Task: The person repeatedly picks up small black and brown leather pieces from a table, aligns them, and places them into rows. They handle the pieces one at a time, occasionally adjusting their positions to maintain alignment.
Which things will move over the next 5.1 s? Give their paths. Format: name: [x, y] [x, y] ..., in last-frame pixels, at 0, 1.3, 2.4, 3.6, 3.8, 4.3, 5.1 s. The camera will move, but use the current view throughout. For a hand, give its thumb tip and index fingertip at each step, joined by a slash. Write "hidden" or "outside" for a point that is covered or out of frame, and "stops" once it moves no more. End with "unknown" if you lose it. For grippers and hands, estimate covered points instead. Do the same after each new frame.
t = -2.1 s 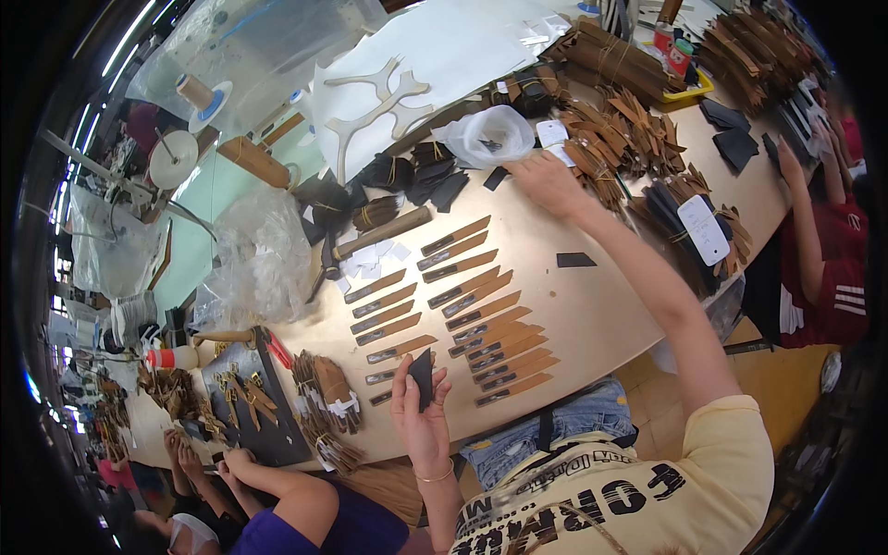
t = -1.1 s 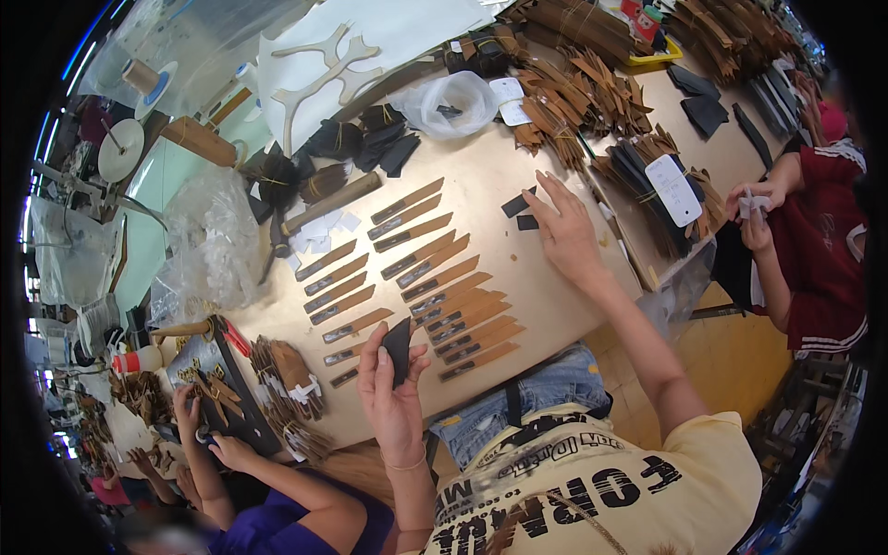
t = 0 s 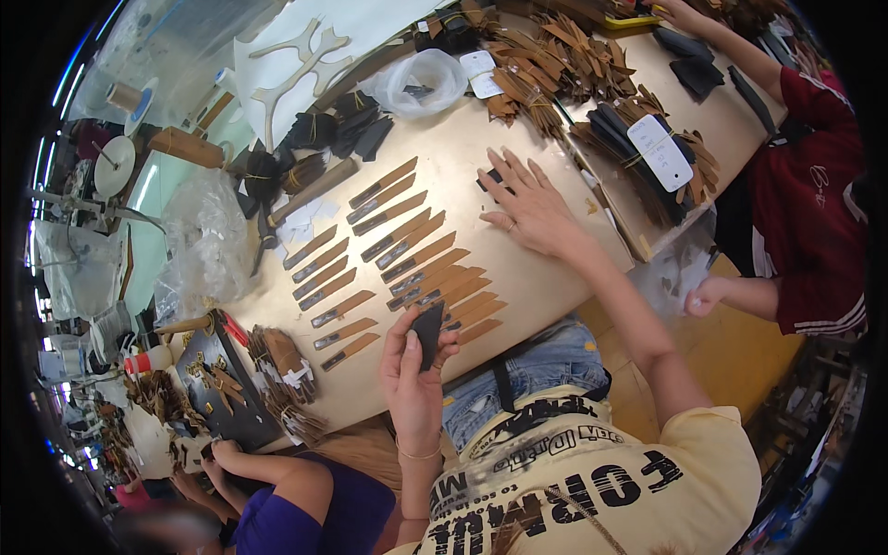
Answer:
stack of black leather pieces: [427, 334] [499, 295] [509, 279] [505, 277] [468, 275] [501, 282] [491, 293]
black leather piece: hidden hidden [517, 287] [528, 221] stops
black leather piece: hidden hidden hidden hidden [522, 268] [541, 242] [542, 242]
left hand: [408, 337]/[414, 307] [487, 295]/[490, 262] [495, 280]/[506, 260] [487, 275]/[491, 251] [451, 275]/[455, 251] [481, 282]/[489, 254] [475, 295]/[481, 267]
right hand: [487, 214]/[485, 169] [514, 292]/[512, 262] [530, 292]/[523, 280] [515, 284]/[526, 264] [539, 274]/[547, 263] [549, 247]/[560, 230] [555, 288]/[562, 279]

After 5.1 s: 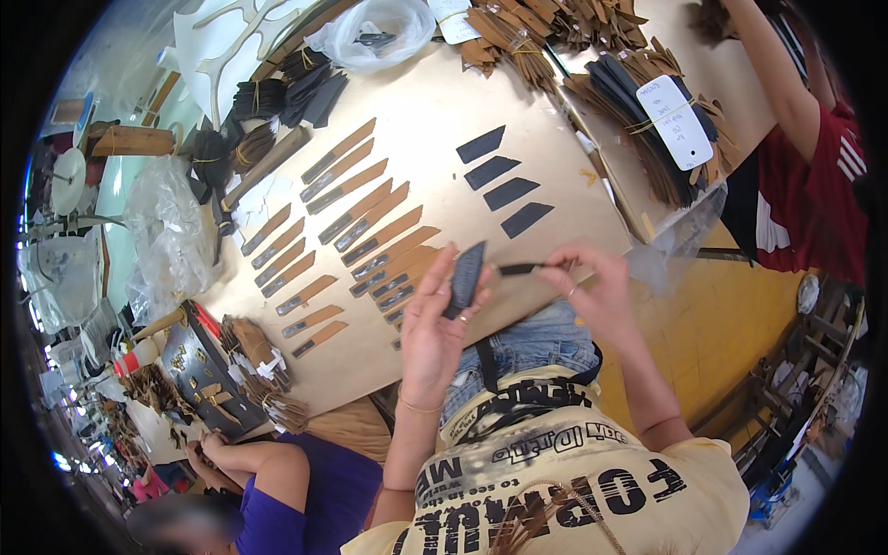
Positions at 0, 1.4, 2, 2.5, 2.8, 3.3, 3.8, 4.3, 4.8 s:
stack of black leather pieces: [465, 279] [508, 294] [510, 294] [510, 297] [489, 299] [488, 290] [529, 302] [527, 306] [434, 300]
black leather piece: [519, 269] [538, 240] stops
black leather piece: hidden hidden hidden hidden [532, 307] [542, 258] stops
black leather piece: hidden hidden hidden hidden hidden hidden hidden [535, 322] [548, 280]
left hand: [446, 283]/[454, 246] [492, 301]/[503, 261] [494, 305]/[502, 264] [496, 306]/[504, 266] [473, 298]/[481, 267] [471, 292]/[474, 259] [513, 309]/[518, 269] [510, 307]/[514, 275] [421, 297]/[423, 269]
right hand: [539, 273]/[549, 263] [521, 298]/[529, 272] [521, 301]/[532, 276] [523, 305]/[535, 285] [542, 302]/[549, 295] [555, 250]/[563, 245] [532, 318]/[546, 288] [535, 326]/[549, 313] [561, 280]/[575, 273]

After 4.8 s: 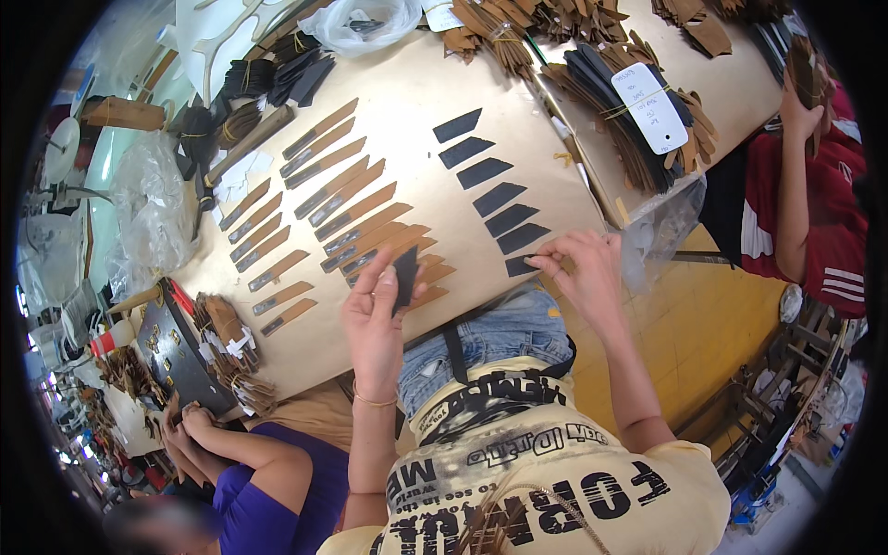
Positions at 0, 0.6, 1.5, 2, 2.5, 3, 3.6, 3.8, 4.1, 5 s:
stack of black leather pieces: [404, 277] [463, 260] [395, 181] [320, 85] [307, 73] [306, 69] [291, 219] [292, 246] [285, 265] [256, 197]
left hand: [391, 273]/[395, 247] [448, 250]/[451, 210] [376, 165]/[372, 144] [321, 219]/[321, 196] [313, 226]/[309, 203] [311, 231]/[308, 209] [265, 228]/[288, 194] [275, 251]/[282, 226] [270, 269]/[275, 246] [240, 200]/[244, 174]
right hand: [534, 264]/[549, 259] [482, 253]/[477, 229] [408, 179]/[401, 159] [316, 92]/[321, 80] [322, 74]/[318, 70] [320, 63]/[314, 62] [314, 218]/[297, 206] [299, 107]/[295, 89] [307, 98]/[308, 85] [290, 53]/[295, 48]

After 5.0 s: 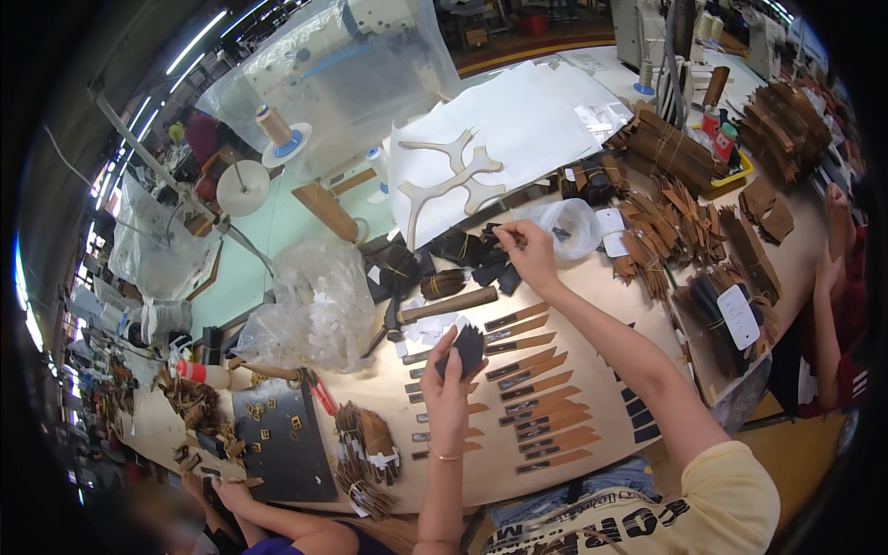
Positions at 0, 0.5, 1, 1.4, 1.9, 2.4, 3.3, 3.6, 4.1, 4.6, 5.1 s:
stack of black leather pieces: [465, 352] [493, 280] [488, 276] [470, 269] [543, 377] [489, 440] [548, 402] [555, 417] [547, 404] [574, 390] [552, 383]
black leather piece: hidden hidden hidden hidden hidden hidden hidden [586, 408] [601, 322] stops
left hand: [453, 350]/[454, 329] [480, 277]/[491, 262] [484, 265]/[494, 264] [463, 261]/[473, 251] [524, 372]/[540, 352] [472, 439]/[481, 416] [530, 406]/[539, 379] [536, 414]/[544, 391] [529, 406]/[532, 380] [557, 388]/[564, 363] [536, 384]/[547, 364]
right hand: [496, 238]/[499, 234] [500, 264]/[502, 263] [536, 217]/[536, 217] [573, 233]/[572, 221] [576, 315]/[577, 313] [507, 253]/[519, 250] [563, 412]/[567, 395] [594, 406]/[601, 397] [611, 314]/[614, 305] [588, 397]/[590, 380] [590, 368]/[589, 365]

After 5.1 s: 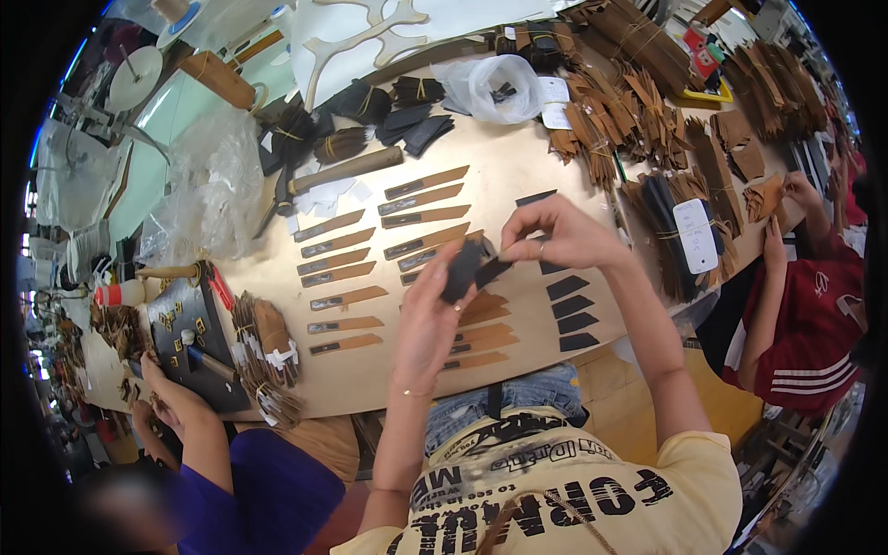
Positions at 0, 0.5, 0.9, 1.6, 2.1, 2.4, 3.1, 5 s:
stack of black leather pieces: [463, 269] [415, 287] [408, 298] [411, 313] [504, 301] [501, 314] [484, 322] [417, 302]
black leather piece: [491, 269] [520, 185] stops
black leather piece: hidden hidden hidden hidden hidden hidden [505, 352] [516, 170]
small bunch of brown-backed leather pieces: hidden [497, 278] [497, 278] [495, 270] [530, 279] [523, 312] hidden hidden
left hand: [443, 268]/[459, 244] [393, 289]/[407, 262] [386, 304]/[400, 274] [391, 319]/[405, 289] [486, 309]/[494, 289] [491, 312]/[501, 304] [459, 316]/[476, 315] [390, 298]/[408, 291]
right hand: [511, 255]/[509, 251] [529, 176]/[533, 174] [531, 207]/[524, 183] [513, 283]/[482, 272] [549, 282]/[543, 240] [527, 323]/[531, 294] [529, 335]/[521, 333] [514, 154]/[524, 151]

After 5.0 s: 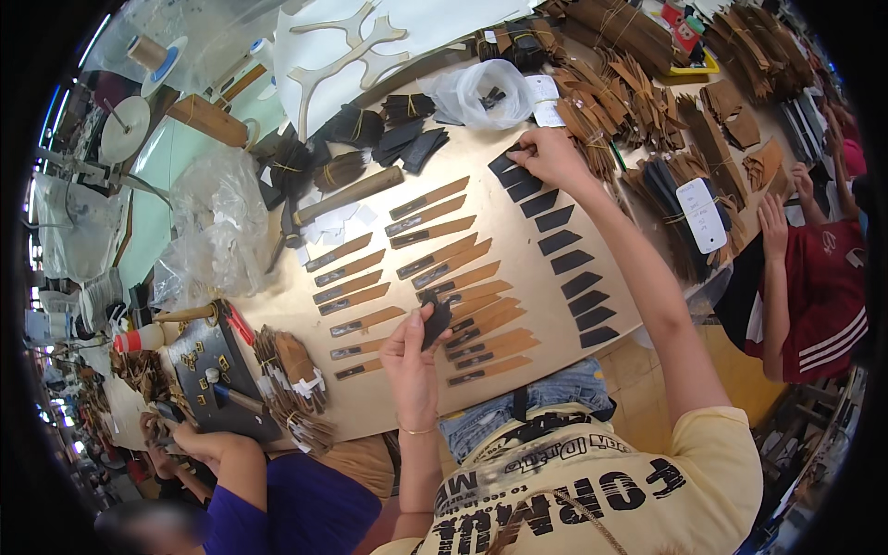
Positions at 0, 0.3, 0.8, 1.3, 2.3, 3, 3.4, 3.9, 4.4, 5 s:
stack of black leather pieces: [434, 318] [442, 314] [450, 320] [461, 341] [406, 331] [378, 131] hidden hidden hidden hidden
left hand: [408, 317]/[424, 308] [420, 313]/[434, 298] [431, 323]/[426, 289] [450, 338]/[454, 303] [401, 339]/[392, 313] [387, 137]/[378, 130] [372, 140]/[363, 130] [468, 395]/[456, 376] [485, 391]/[465, 370] [485, 391]/[471, 374]
right hand: [512, 157]/[521, 153] [520, 155]/[525, 139] [466, 324]/[457, 309] [487, 347]/[482, 334] [503, 138]/[505, 132] [670, 282]/[672, 277] [677, 287]/[680, 278] [597, 358]/[610, 323] [605, 345]/[611, 321] [607, 343]/[606, 332]

